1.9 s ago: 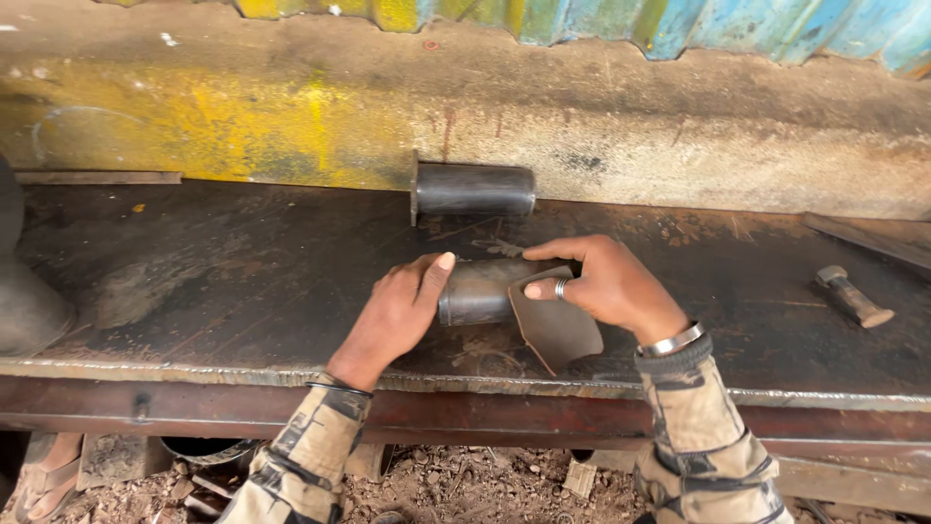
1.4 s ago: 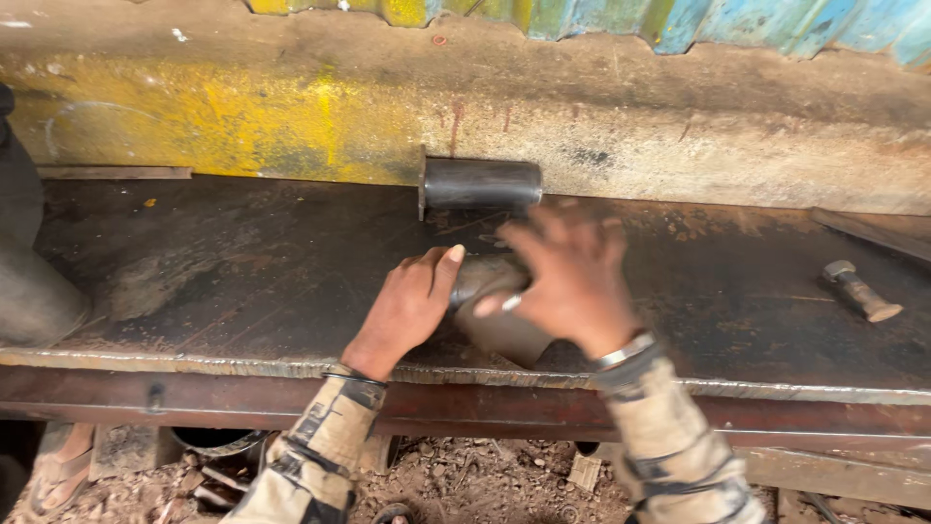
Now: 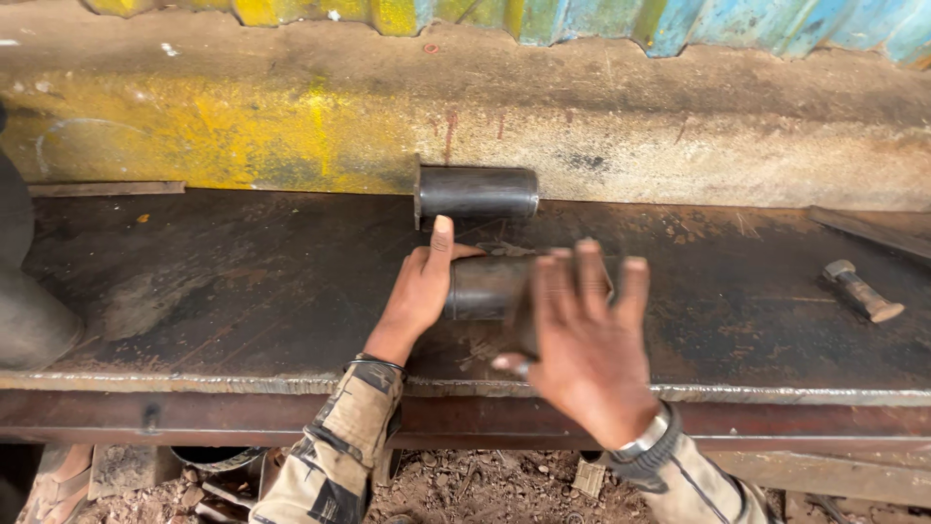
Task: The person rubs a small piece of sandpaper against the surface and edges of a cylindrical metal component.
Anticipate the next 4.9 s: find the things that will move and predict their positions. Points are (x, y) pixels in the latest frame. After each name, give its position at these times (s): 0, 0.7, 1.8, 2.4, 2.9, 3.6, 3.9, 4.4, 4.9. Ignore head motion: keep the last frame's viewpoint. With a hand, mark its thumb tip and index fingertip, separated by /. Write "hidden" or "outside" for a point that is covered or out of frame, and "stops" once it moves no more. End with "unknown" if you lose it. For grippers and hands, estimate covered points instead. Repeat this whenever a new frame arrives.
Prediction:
piece of sandpaper: (524, 320) (458, 341) (496, 311) (454, 314) (477, 314) (514, 264) (526, 268) (507, 278) (506, 271)
metal cylinder with square flange: (505, 288) (527, 285) (513, 281) (561, 281) (522, 283) (533, 299) (549, 299) (547, 286) (553, 289)
left hand: (442, 219)/(476, 254) (439, 219)/(478, 252) (458, 284)/(452, 256) (433, 262)/(440, 249) (456, 292)/(448, 251) (496, 254)/(475, 234) (511, 258)/(489, 194) (493, 277)/(483, 253) (506, 274)/(483, 236)
right hand: (503, 371)/(557, 275) (426, 384)/(479, 288) (483, 342)/(483, 268) (454, 334)/(437, 274) (531, 301)/(519, 284) (596, 249)/(581, 221) (590, 249)/(571, 234) (592, 253)/(568, 246) (587, 253)/(568, 250)

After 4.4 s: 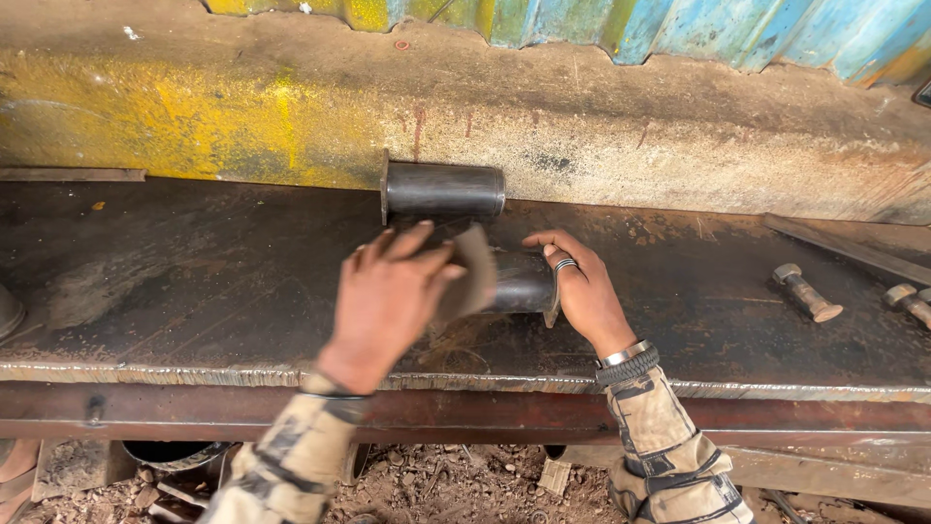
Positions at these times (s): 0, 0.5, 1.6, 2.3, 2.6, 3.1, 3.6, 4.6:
piece of sandpaper: (468, 277) (468, 269) (499, 266) (468, 265) (479, 268) (480, 278) (501, 288) (468, 278)
metal cylinder with square flange: (509, 284) (515, 286) (529, 290) (516, 284) (525, 291) (529, 291) (541, 297) (522, 288)
left hand: (454, 275)/(444, 252) (467, 272)/(445, 235) (495, 268)/(467, 196) (466, 271)/(430, 193) (475, 278)/(437, 198) (481, 284)/(447, 203) (500, 289)/(486, 236) (469, 276)/(449, 228)

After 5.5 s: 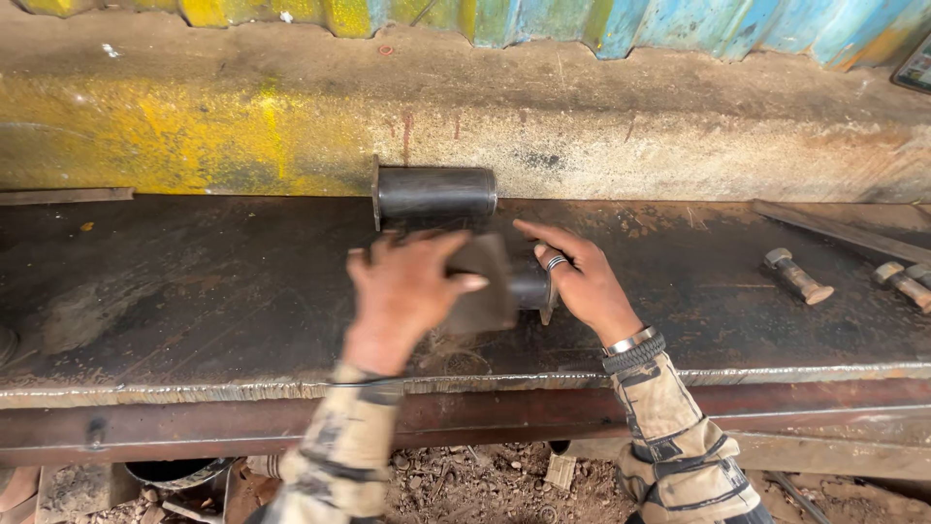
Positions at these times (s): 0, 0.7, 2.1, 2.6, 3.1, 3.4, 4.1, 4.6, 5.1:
piece of sandpaper: (479, 285) (451, 262) (510, 216) (490, 264) (510, 282) (521, 292) (481, 291) (448, 297) (409, 289)
metal cylinder with square flange: (527, 288) (507, 279) (468, 279) (450, 275) (449, 272) (461, 274) (443, 275) (424, 268) (532, 279)
left hand: (480, 285)/(456, 235) (447, 270)/(421, 234) (411, 218)/(430, 231) (432, 226)/(432, 238) (439, 232)/(436, 240) (433, 229)/(436, 240) (402, 239)/(422, 237) (365, 211)/(416, 230) (378, 219)/(411, 242)
right hand: (537, 251)/(518, 220) (536, 248)/(515, 220) (561, 266)/(513, 224) (462, 325)/(469, 273) (433, 358)/(463, 297) (513, 307)/(507, 275) (474, 282)/(470, 259) (437, 281)/(444, 259) (401, 269)/(413, 236)

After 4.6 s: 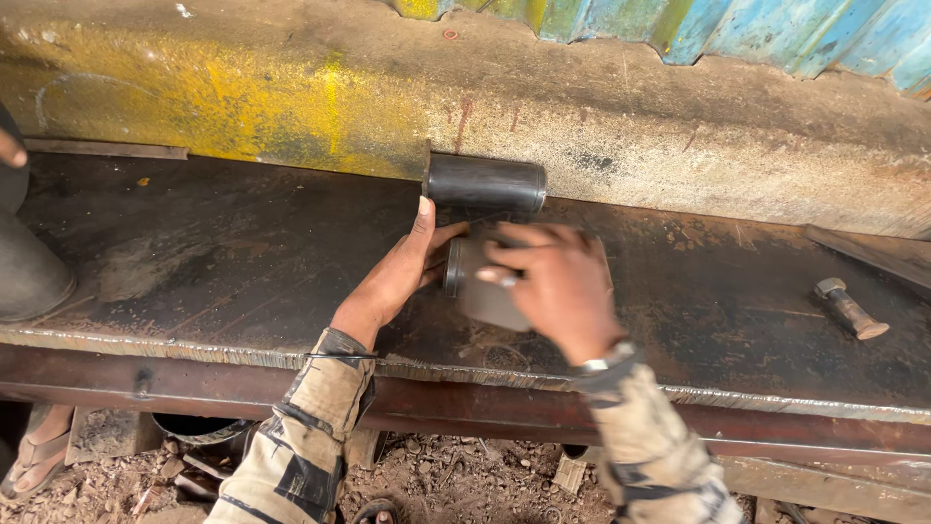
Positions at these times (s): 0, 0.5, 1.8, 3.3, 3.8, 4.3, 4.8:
piece of sandpaper: (492, 295) (454, 284) (446, 281) (592, 251) (572, 246) (568, 251) (582, 245)
metal cylinder with square flange: (468, 265) (575, 285) (578, 289) (550, 285) stops
left hand: (421, 203)/(461, 226) (430, 212)/(453, 237) (427, 216)/(450, 251) (540, 244)/(503, 263) (538, 240)/(504, 261) (527, 240)/(504, 258) (525, 240)/(502, 260)
right hand: (483, 279)/(490, 258) (449, 263)/(462, 232) (434, 268)/(487, 253) (599, 237)/(594, 238) (573, 225)/(581, 226) (574, 236)/(586, 217) (580, 220)/(587, 202)

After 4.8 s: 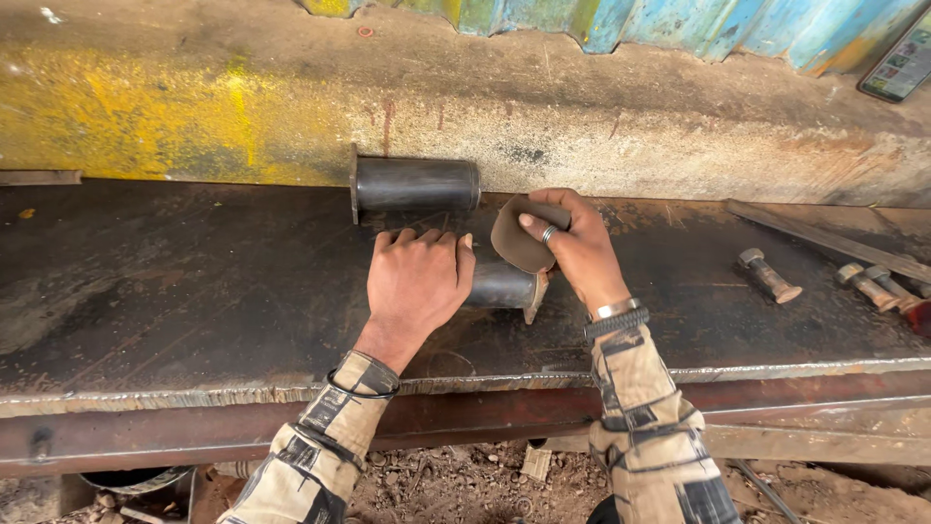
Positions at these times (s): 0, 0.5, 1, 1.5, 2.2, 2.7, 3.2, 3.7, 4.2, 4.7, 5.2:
piece of sandpaper: (524, 237) (517, 258) (529, 252) (505, 231) (551, 284) (570, 234) (557, 228) (553, 228) (570, 225) (559, 282) (545, 263)
left hand: (466, 238)/(445, 260) (467, 240)/(446, 261) (467, 240)/(445, 259) (465, 239)/(445, 257) (464, 241)/(450, 262) (462, 246)/(472, 209) (526, 366)/(517, 329) (510, 349)/(478, 314) (501, 319)/(485, 240) (502, 310)/(478, 242) (499, 317)/(465, 239)
right hand: (519, 212)/(525, 193) (524, 248)/(538, 228) (530, 243)/(537, 234) (515, 215)/(519, 215) (550, 265)/(543, 257) (593, 230)/(586, 222) (586, 229)/(581, 228) (573, 244)/(560, 229) (584, 242)/(588, 229) (548, 253)/(540, 238) (521, 288)/(529, 246)

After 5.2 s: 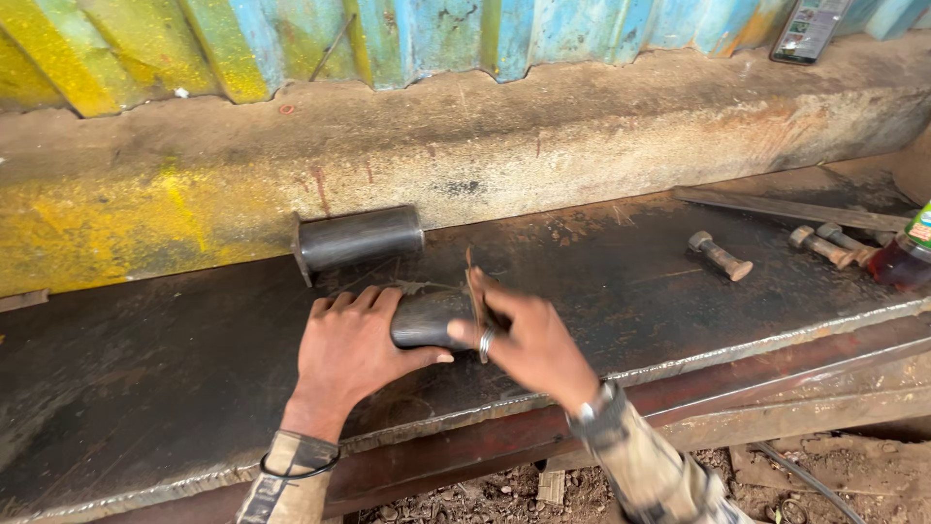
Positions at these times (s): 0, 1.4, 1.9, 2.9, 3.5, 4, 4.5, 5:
piece of sandpaper: (477, 298) (472, 283) (469, 307) (468, 268) (471, 277) (468, 284) (612, 224) (488, 273)
left hand: (443, 360)/(400, 289) (451, 359)/(385, 302) (452, 357)/(386, 305) stops
right hand: (453, 329)/(462, 283) (468, 315)/(502, 238) (485, 323)/(510, 274) (471, 286)/(497, 301) (473, 298)/(503, 322) (471, 308)/(495, 324) (590, 247)/(582, 259) (490, 290)/(500, 305)

